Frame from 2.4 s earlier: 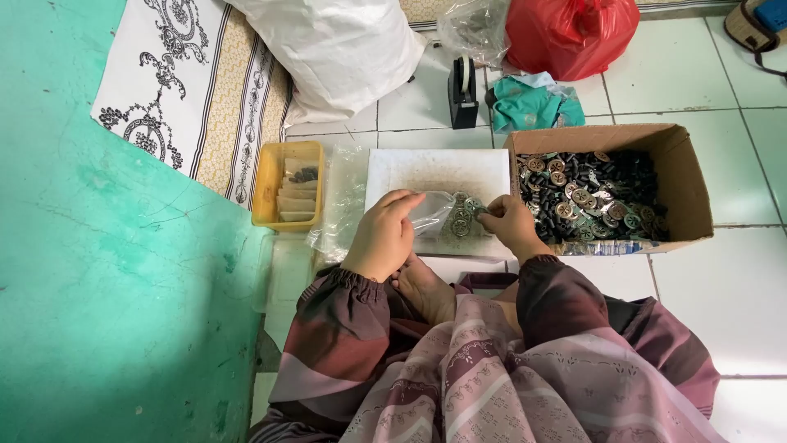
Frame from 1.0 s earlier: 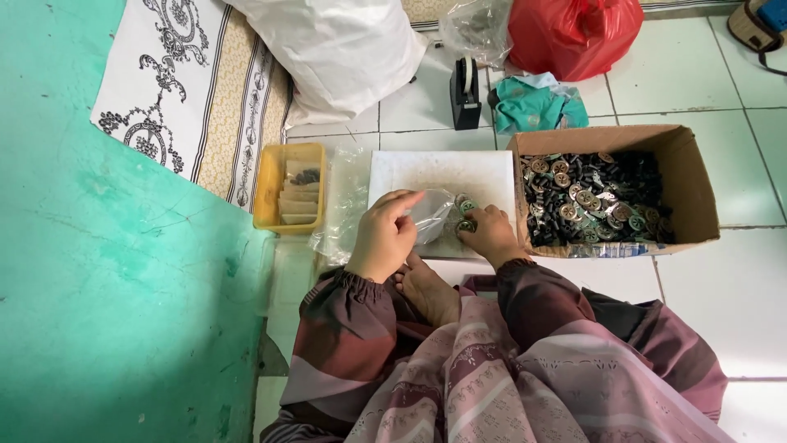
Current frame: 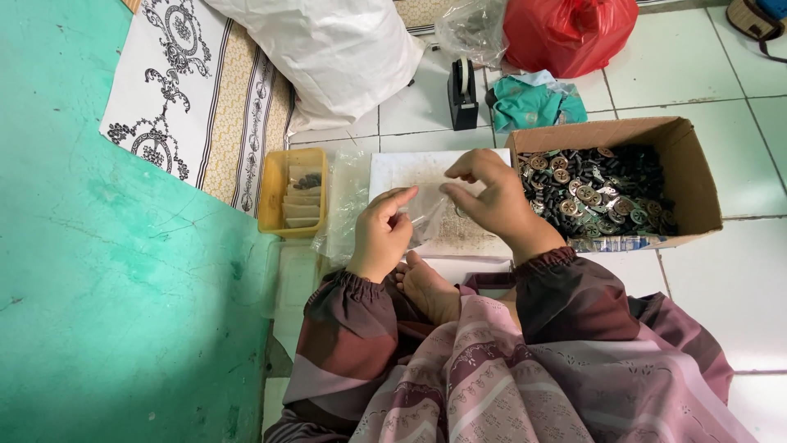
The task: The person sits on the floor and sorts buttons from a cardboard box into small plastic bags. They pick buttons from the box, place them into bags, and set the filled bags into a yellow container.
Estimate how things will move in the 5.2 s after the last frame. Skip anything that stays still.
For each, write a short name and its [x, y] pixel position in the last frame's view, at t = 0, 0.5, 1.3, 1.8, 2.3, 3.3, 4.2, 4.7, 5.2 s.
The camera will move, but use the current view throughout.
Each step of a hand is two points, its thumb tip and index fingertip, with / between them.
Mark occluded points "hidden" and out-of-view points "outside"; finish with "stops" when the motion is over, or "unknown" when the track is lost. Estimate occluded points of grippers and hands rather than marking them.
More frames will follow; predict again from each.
small clear plastic bag: [425, 217] [427, 210] [424, 221] [420, 222] [459, 236] [462, 209] [460, 211] [460, 201] [461, 202]
round metal button: [467, 203] [467, 202] [438, 200] hidden hidden hidden hidden hidden hidden
left hand: [402, 217]/[416, 189] [404, 223]/[421, 197] [405, 220]/[419, 197] [392, 217]/[412, 211] [429, 226]/[426, 229] [457, 164]/[454, 160] [456, 271]/[447, 269] [459, 222]/[458, 195] [458, 230]/[459, 206]
right hand: [445, 186]/[448, 174] [466, 215]/[469, 192] [446, 200]/[443, 193] [439, 211]/[447, 210] [486, 221]/[493, 223] [505, 153]/[499, 149] [476, 287]/[480, 271] [467, 225]/[463, 200] [466, 230]/[463, 208]

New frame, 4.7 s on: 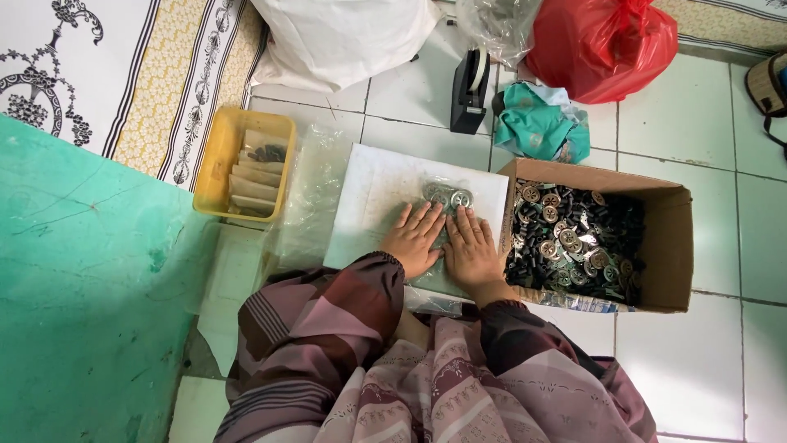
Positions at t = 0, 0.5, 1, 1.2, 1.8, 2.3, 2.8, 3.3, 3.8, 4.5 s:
small clear plastic bag: [445, 219] [445, 218] [439, 232] [438, 232] stops
left hand: [439, 245]/[444, 214] [434, 249]/[441, 222] [427, 270]/[416, 265] [423, 275]/[414, 272] [405, 271]/[416, 268] [418, 274]/[413, 267] [411, 257]/[415, 237] [427, 267]/[430, 268] [431, 293]/[431, 267] [428, 268]/[422, 268]
right hand: [445, 245]/[448, 217] [443, 252]/[445, 225] [461, 301]/[441, 281] [455, 305]/[443, 286] [440, 303]/[440, 295] [452, 257]/[453, 260] [458, 249]/[463, 256] [467, 247]/[466, 253] [449, 289]/[447, 278] [458, 270]/[457, 266]

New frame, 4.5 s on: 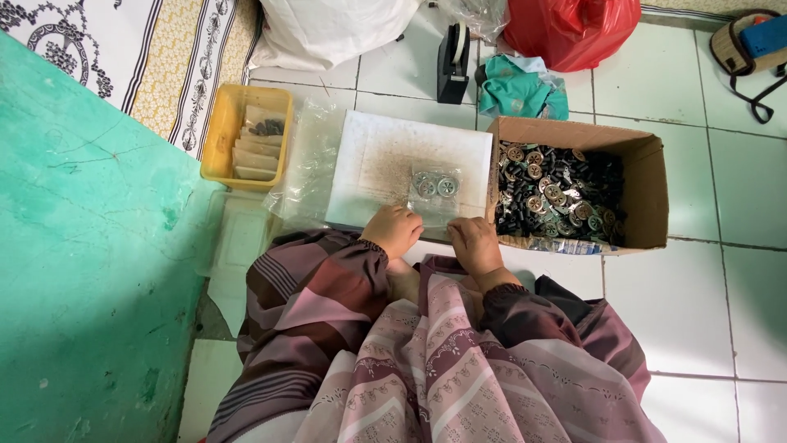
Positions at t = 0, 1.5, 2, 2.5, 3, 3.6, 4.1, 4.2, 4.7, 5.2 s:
small clear plastic bag: [434, 197] [434, 193] [435, 186] [435, 188] [438, 185] [434, 181] stops
strip of clear tape: hidden hidden hidden hidden hidden hidden hidden [454, 83] [460, 101] [455, 125]
left hand: [422, 225]/[417, 228] [423, 217]/[420, 215] [418, 198]/[418, 193] [422, 201]/[423, 202] [423, 196]/[426, 196] [415, 204]/[428, 191] [419, 207]/[429, 191] [418, 204]/[429, 190] [418, 206]/[428, 192] [421, 196]/[426, 192]
right hand: [450, 228]/[450, 224] [450, 217]/[447, 213] [450, 200]/[455, 197] [457, 189]/[460, 186] [470, 138]/[474, 135] [460, 76]/[461, 81] [463, 79]/[460, 81] [462, 84]/[460, 84] [457, 106]/[470, 98] [464, 125]/[467, 121]

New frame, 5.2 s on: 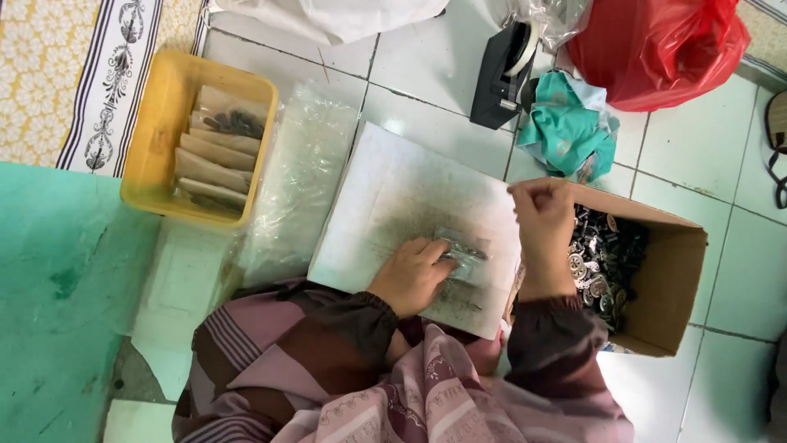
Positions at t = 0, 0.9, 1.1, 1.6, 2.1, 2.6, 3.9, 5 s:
small clear plastic bag: [460, 253] [456, 257] [465, 260] [470, 266] [474, 268] [468, 264] [343, 294] [238, 126]
strip of clear tape: [507, 188] [462, 264] [465, 262] hidden hidden hidden hidden hidden
left hand: [442, 272]/[449, 266] [442, 267]/[466, 252] [447, 262]/[469, 249] [451, 269]/[464, 255] [450, 274]/[463, 256] [442, 273]/[464, 250] [322, 283]/[319, 287] [226, 131]/[230, 117]
right hand: [519, 191]/[526, 190] [474, 265]/[489, 260] [477, 262]/[492, 258] [486, 283]/[494, 274] [460, 291]/[476, 262] [470, 294]/[476, 268] [369, 281]/[364, 279] [241, 135]/[272, 131]

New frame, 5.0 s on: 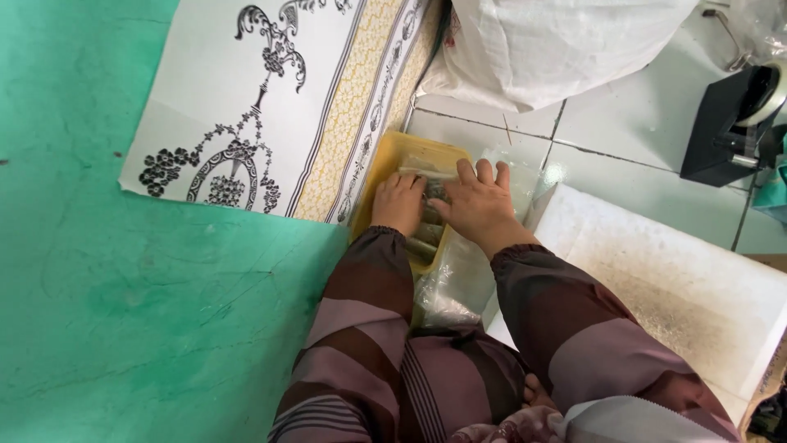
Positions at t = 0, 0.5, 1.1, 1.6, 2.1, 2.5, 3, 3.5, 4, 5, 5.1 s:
left hand: [419, 194]/[423, 182] [470, 333]/[478, 299] [547, 365]/[527, 320] [558, 372]/[540, 335] outside/[704, 442] outside outside outside outside [668, 370]/[666, 344] [670, 372]/[667, 346]
right hand: [434, 199]/[457, 194] [475, 325]/[484, 312] [647, 429]/[658, 408] [656, 404]/[664, 385] outside/[707, 421] outside outside outside/[760, 371] outside [686, 352]/[683, 349] [688, 356]/[685, 354]

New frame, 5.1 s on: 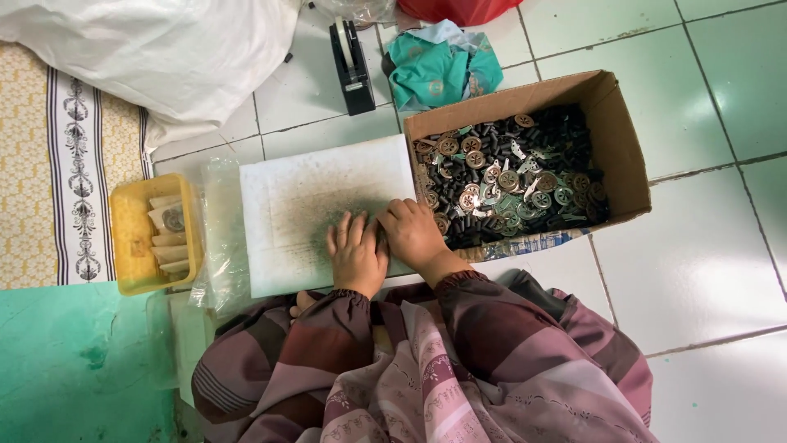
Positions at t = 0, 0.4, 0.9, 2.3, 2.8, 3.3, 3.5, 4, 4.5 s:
left hand: [382, 239]/[377, 224] [477, 233]/[474, 215] [474, 230]/[472, 215] [447, 238]/[447, 220] [469, 266]/[468, 256] [383, 282]/[377, 263] [394, 280]/[382, 255] [477, 250]/[474, 227] [486, 222]/[485, 204]
right hand: [382, 221]/[385, 222] [521, 192]/[530, 179] [528, 188]/[525, 189] [478, 197]/[492, 197] [485, 191]/[488, 195] [397, 242]/[398, 241] [397, 238]/[402, 232] [507, 202]/[503, 190] [520, 188]/[514, 183]

